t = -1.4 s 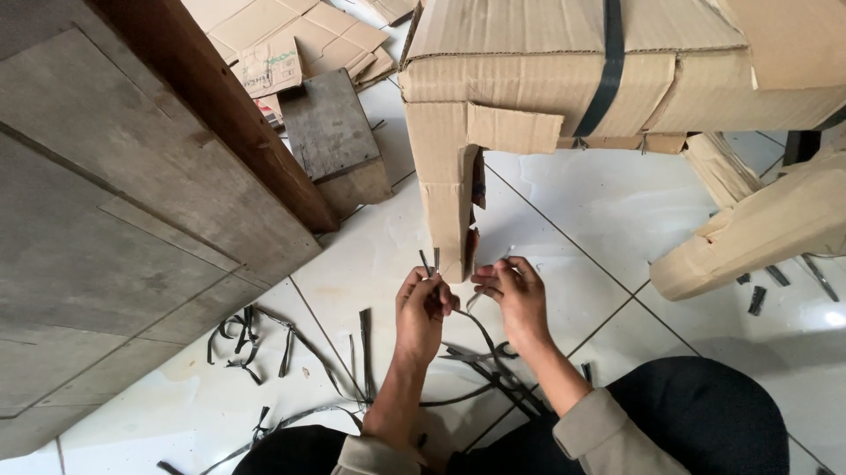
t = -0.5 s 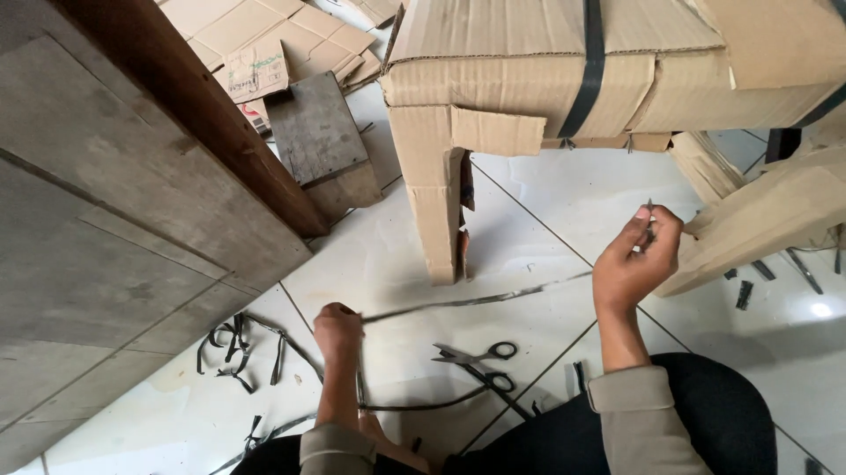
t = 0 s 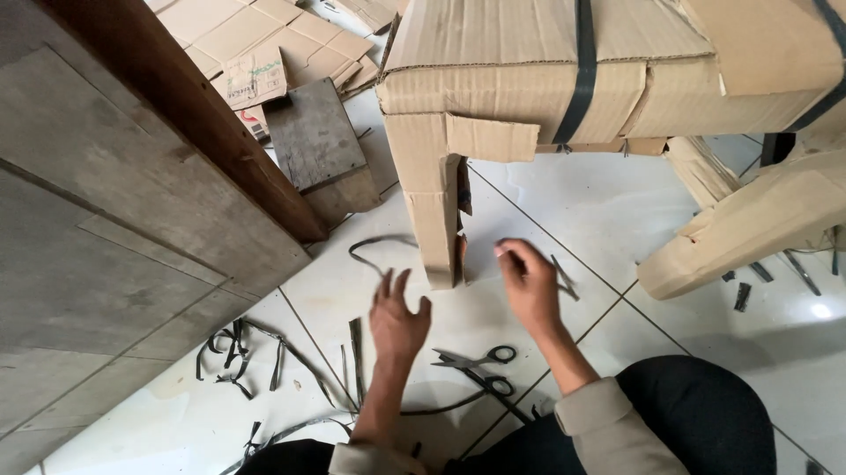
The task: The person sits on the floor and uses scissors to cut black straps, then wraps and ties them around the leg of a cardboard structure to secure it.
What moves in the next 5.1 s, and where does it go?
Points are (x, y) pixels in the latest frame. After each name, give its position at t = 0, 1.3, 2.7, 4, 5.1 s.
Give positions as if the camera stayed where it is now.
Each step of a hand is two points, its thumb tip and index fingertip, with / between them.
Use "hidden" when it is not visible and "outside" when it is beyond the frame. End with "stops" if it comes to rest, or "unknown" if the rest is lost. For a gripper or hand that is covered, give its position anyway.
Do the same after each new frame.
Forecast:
long black plastic strap: (360, 247) (390, 301) stops
thin black strap strand: (563, 277) (587, 229) (460, 265) (443, 290) (449, 289)
left hand: (421, 302)/(407, 272) (446, 331)/(442, 312) (420, 262)/(423, 257) (447, 295)/(455, 292) (448, 293)/(454, 297)
right hand: (498, 252)/(495, 247) (606, 244)/(608, 237) (461, 276)/(467, 269) (455, 314)/(447, 308) (459, 294)/(458, 298)

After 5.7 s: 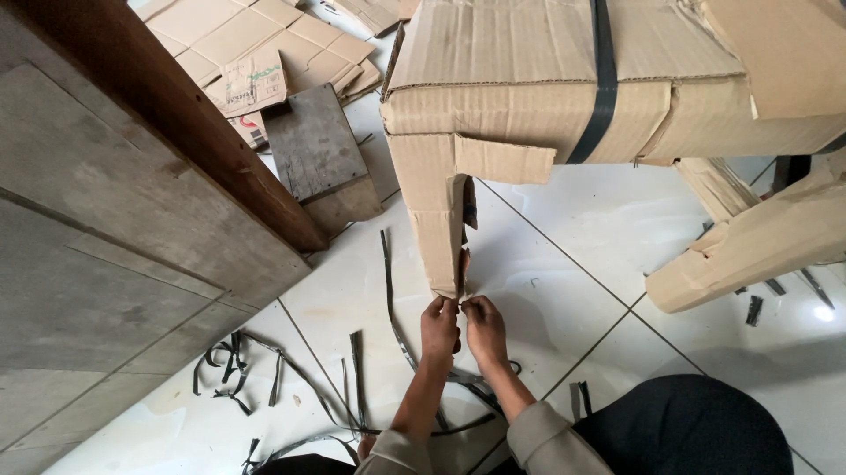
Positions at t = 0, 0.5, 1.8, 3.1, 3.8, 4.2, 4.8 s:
left hand: (452, 302)/(458, 313) (458, 302)/(464, 313) (463, 303)/(464, 312) (442, 306)/(438, 338) (461, 296)/(467, 301) (457, 300)/(469, 294) (457, 293)/(462, 293)
right hand: (468, 306)/(461, 307) (472, 300)/(468, 306) (470, 294)/(465, 302) (474, 273)/(460, 270) (470, 270)/(461, 278) (474, 273)/(464, 280) (468, 288)/(467, 291)

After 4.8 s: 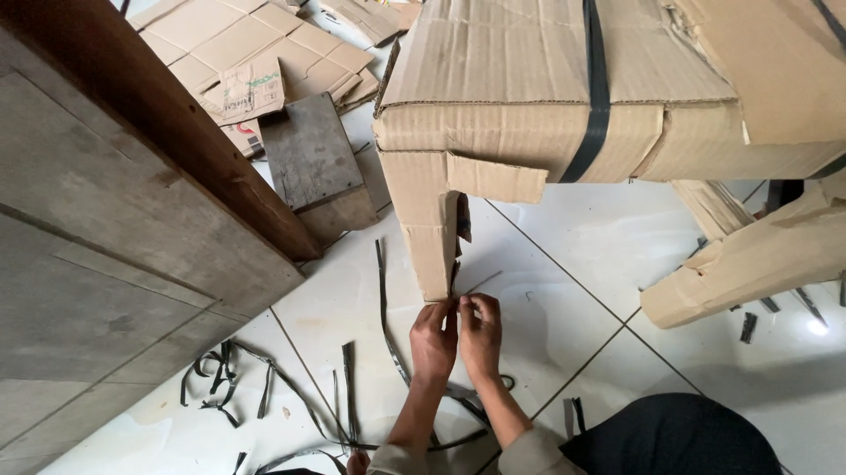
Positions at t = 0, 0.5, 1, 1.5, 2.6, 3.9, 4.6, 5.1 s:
right hand: (465, 300)/(464, 304) (473, 303)/(464, 303) (456, 315)/(456, 311) (455, 316)/(455, 297) (454, 315)/(449, 307) (450, 316)/(445, 307) (455, 311)/(449, 303) (467, 284)/(454, 271)

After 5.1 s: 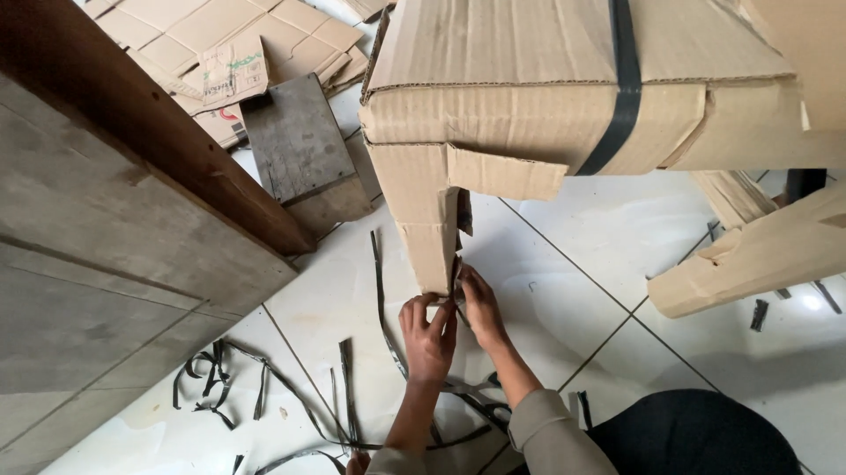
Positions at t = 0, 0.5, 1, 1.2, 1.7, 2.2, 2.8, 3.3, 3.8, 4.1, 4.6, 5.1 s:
left hand: (453, 304)/(454, 303) (456, 309)/(459, 306) (447, 307)/(449, 305) (452, 305)/(453, 302) (450, 314)/(453, 312) (453, 316)/(456, 317) (463, 312)/(468, 307) (442, 304)/(448, 304) (446, 302)/(445, 326) (445, 309)/(443, 335) (438, 315)/(437, 311) (456, 303)/(465, 301)
right hand: (466, 275)/(451, 262) (460, 281)/(456, 265) (470, 261)/(456, 252) (465, 259)/(456, 252) (460, 297)/(458, 295) (457, 302)/(453, 303) (467, 291)/(469, 297) (471, 276)/(472, 282) (460, 277)/(453, 279) (471, 275)/(457, 277) (470, 278)/(466, 277) (477, 282)/(469, 287)

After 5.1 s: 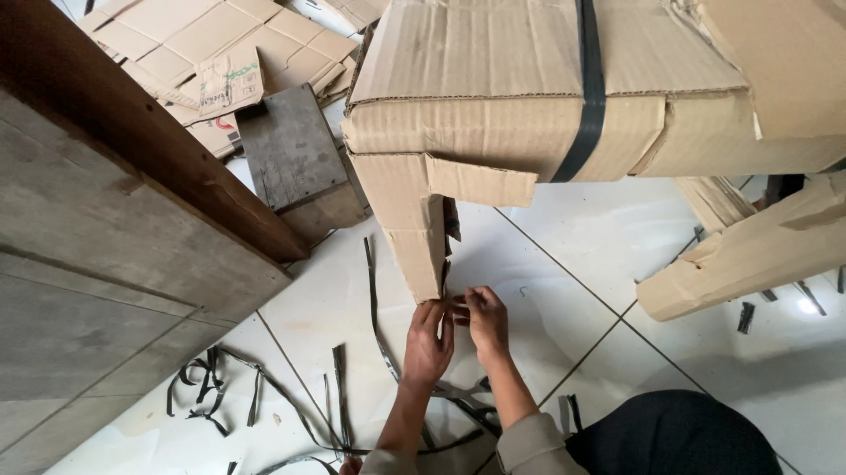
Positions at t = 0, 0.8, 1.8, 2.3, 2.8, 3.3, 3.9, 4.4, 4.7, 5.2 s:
left hand: (447, 311)/(456, 309) (450, 306)/(453, 307) (448, 316)/(453, 306) (444, 313)/(447, 307) (443, 318)/(446, 310) (451, 320)/(452, 314) (438, 314)/(444, 315) (449, 326)/(455, 308) (446, 306)/(453, 315) (424, 310)/(431, 318)
right hand: (470, 290)/(462, 295) (454, 307)/(457, 308) (455, 295)/(456, 293) (454, 305)/(447, 305) (453, 309)/(447, 309) (454, 313)/(446, 314) (452, 306)/(450, 310) (467, 299)/(464, 308) (465, 295)/(472, 299) (459, 287)/(465, 288)

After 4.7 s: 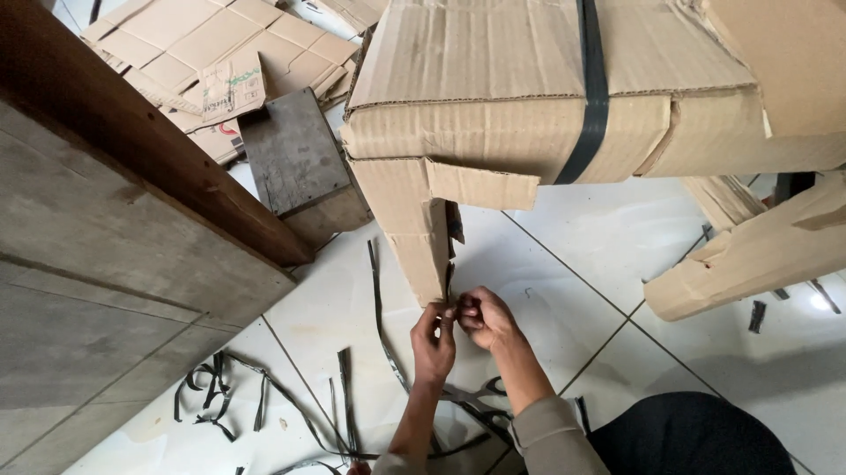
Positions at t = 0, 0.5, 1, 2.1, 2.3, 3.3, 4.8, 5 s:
long black plastic strap: (381, 336) (381, 336) (385, 335) (453, 371) (454, 370) (451, 377) (456, 371) (458, 372)
left hand: (448, 306)/(455, 316) (427, 311)/(433, 318) (398, 362)/(404, 339) (450, 361)/(458, 361) (450, 356)/(462, 357) (447, 346)/(458, 353) (438, 332)/(444, 338) (438, 331)/(443, 342)
right hand: (467, 294)/(475, 298) (461, 286)/(467, 287) (494, 298)/(497, 286) (449, 332)/(445, 327) (461, 322)/(451, 316) (451, 331)/(444, 326) (448, 342)/(441, 335) (447, 341)/(447, 336)

